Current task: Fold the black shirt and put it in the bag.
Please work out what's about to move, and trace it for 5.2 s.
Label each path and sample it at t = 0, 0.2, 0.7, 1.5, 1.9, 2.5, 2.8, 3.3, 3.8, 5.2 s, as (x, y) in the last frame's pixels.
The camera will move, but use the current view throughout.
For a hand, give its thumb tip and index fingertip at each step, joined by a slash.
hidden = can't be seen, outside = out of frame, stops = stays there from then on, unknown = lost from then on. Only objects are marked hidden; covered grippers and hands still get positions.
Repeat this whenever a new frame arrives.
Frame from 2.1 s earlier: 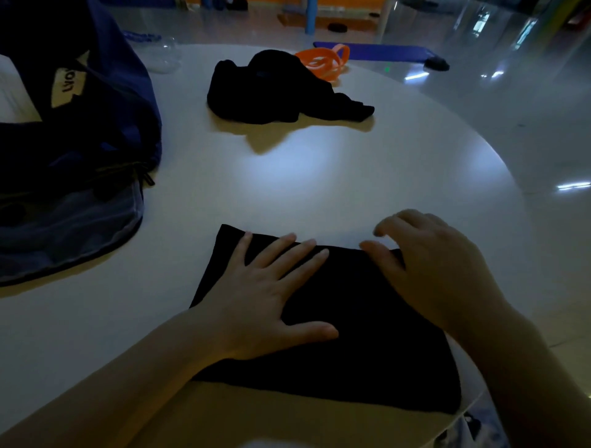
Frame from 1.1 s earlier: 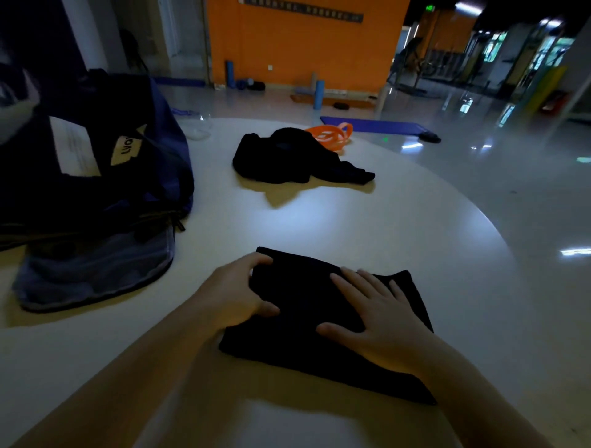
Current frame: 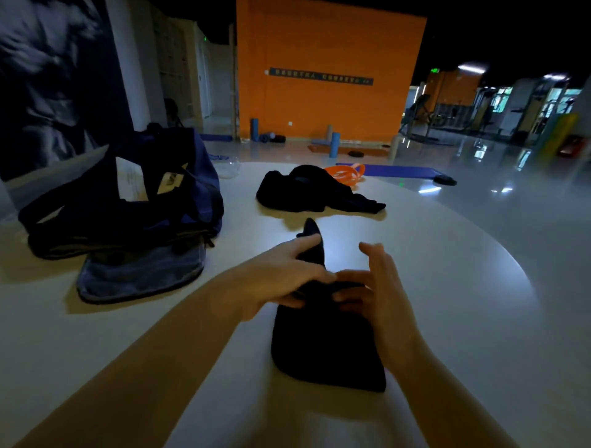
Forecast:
folded black garment: (325, 323) (335, 327) (339, 319) (362, 315) (488, 300) (493, 288) (492, 279) stops
navy duffel bag: (129, 203) (129, 203) (129, 203) (129, 203) (129, 203) (129, 203) (129, 203) (145, 203) (150, 212) (267, 312)
left hand: (334, 268)/(327, 229) (331, 282)/(333, 234) (352, 334)/(326, 274) (371, 348)/(344, 275) (501, 313)/(467, 268) (453, 281)/(443, 256) (326, 249)/(322, 254) (131, 232)/(127, 213) (128, 239)/(127, 219) (250, 259)/(227, 213)
right hand: (370, 248)/(350, 244) (338, 258)/(355, 246) (359, 285)/(359, 261) (366, 326)/(367, 277) (498, 307)/(501, 281) (503, 264)/(499, 254) (363, 246)/(360, 238) (179, 236)/(181, 209) (173, 237)/(172, 207) (302, 271)/(329, 218)

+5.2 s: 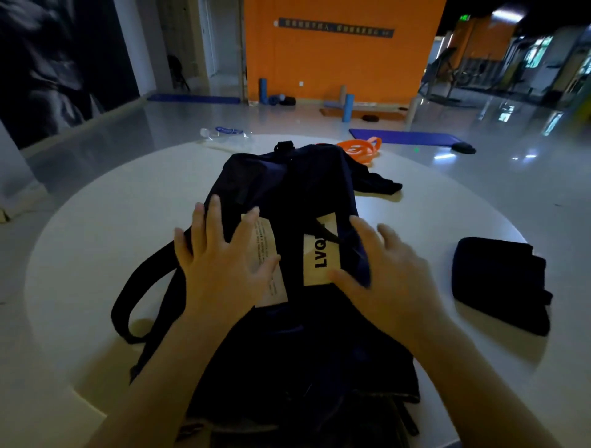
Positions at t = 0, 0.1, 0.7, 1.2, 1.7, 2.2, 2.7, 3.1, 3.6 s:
folded black garment: (501, 282) (501, 282) (501, 282) (501, 282) (503, 270) (543, 332) (579, 294) (326, 243) (271, 238)
navy duffel bag: (286, 291) (286, 292) (290, 278) (296, 291) (272, 263) (272, 263) (272, 263) (289, 312) (298, 307)
left hand: (277, 252)/(254, 208) (279, 255)/(256, 208) (200, 196)/(223, 144) (278, 190)/(272, 164) (499, 263)/(499, 239) (541, 366)/(531, 301) (487, 291)/(476, 253) (258, 270)/(239, 223) (211, 304)/(223, 224)
right hand: (327, 267)/(352, 215) (309, 265)/(335, 209) (405, 228)/(398, 186) (384, 245)/(389, 213) (487, 282)/(504, 266) (547, 343)/(561, 311) outside (361, 248)/(338, 219) (285, 234)/(272, 211)

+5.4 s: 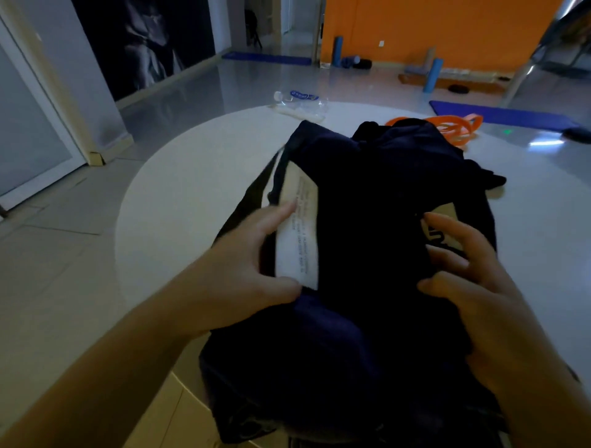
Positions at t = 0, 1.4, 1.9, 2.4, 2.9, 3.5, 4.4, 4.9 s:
navy duffel bag: (356, 296) (358, 286) (365, 268) (390, 279) (390, 285) (394, 299) (369, 282) (354, 278)
left hand: (301, 293)/(299, 201) (407, 239)/(378, 231) (462, 315)/(458, 253) (444, 348)/(458, 288) (427, 328)/(433, 267) (394, 294)/(397, 249) (273, 314)/(284, 211) (221, 299)/(245, 207)
right hand: (410, 282)/(416, 212) (425, 309)/(456, 249) (523, 324)/(534, 263) outside (542, 302)/(583, 232) (527, 323)/(564, 277) (331, 316)/(314, 281) (300, 333)/(265, 284)

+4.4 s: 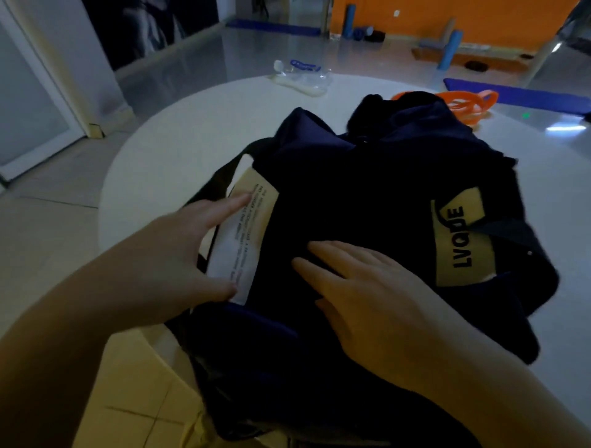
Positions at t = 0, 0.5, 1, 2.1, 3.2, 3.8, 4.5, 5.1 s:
navy duffel bag: (356, 263) (341, 258) (330, 261) (336, 254) (321, 236) (324, 242) (326, 243) (322, 240)
left hand: (249, 292)/(263, 182) (195, 274)/(222, 177) (214, 288)/(215, 184) (302, 181)/(309, 170) (159, 259)/(170, 213) (189, 268)/(190, 204) (188, 275)/(194, 199) (164, 297)/(189, 198)
right hand: (311, 296)/(298, 260) (279, 313)/(245, 261) (247, 304)/(219, 259) (278, 288)/(250, 248) (240, 265)/(229, 225) (235, 308)/(219, 251) (235, 307)/(212, 286) (233, 294)/(238, 240)

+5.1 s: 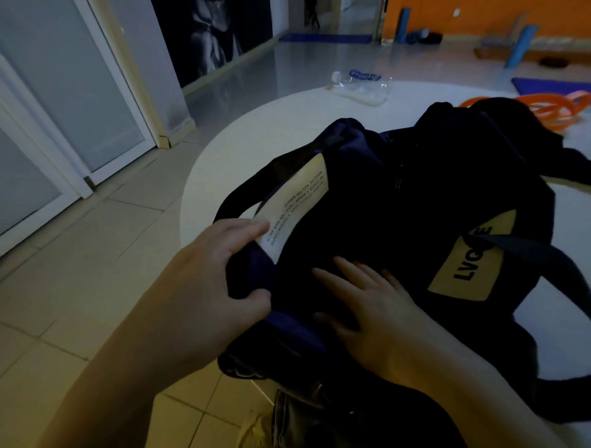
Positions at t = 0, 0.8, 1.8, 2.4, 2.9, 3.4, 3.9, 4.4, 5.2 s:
navy duffel bag: (383, 254) (325, 214) (276, 145) (299, 147) stops
black shirt with gray stripes: (531, 134) (531, 134) (531, 134) (498, 123) (520, 142) (590, 231) (567, 249) (560, 269) (541, 324)
left hand: (268, 307)/(281, 213) (274, 205)/(261, 166) (349, 139)/(343, 128) (457, 215)/(446, 213) (458, 195)/(452, 173) (482, 291)/(491, 269) (442, 244)/(460, 231) (495, 306)/(479, 280) (526, 326)/(504, 272)
right hand: (308, 305)/(310, 252) (360, 262)/(392, 211) (378, 198)/(375, 194) (480, 152)/(501, 131) (504, 196)/(486, 195) (544, 323)/(539, 289) (563, 299)/(563, 267) (576, 301)/(576, 268) (535, 299)/(556, 263)

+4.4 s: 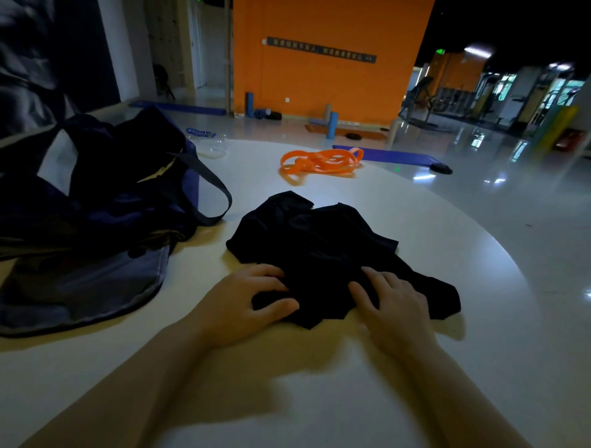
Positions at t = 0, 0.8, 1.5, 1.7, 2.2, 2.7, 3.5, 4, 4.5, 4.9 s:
black shirt with gray stripes: (323, 259) (325, 310) (323, 320) (325, 328) (318, 317) (337, 320) (276, 321) (344, 376) (341, 355) (342, 294)
left hand: (296, 306)/(296, 290) (323, 317)/(316, 278) (285, 280)/(294, 271) (314, 267)/(316, 246) (318, 227)/(319, 227) (290, 222)/(288, 207) (313, 291)/(323, 270) (371, 353)/(382, 332) (352, 293)/(359, 291) (273, 203)/(272, 202)
right hand: (357, 285)/(361, 262) (339, 293)/(349, 261) (397, 368)/(390, 361) (380, 367)/(380, 374) (357, 294)/(356, 295) (466, 306)/(459, 304) (323, 348)/(309, 375) (429, 355)/(417, 334) (403, 340)/(412, 348) (447, 243)/(456, 245)

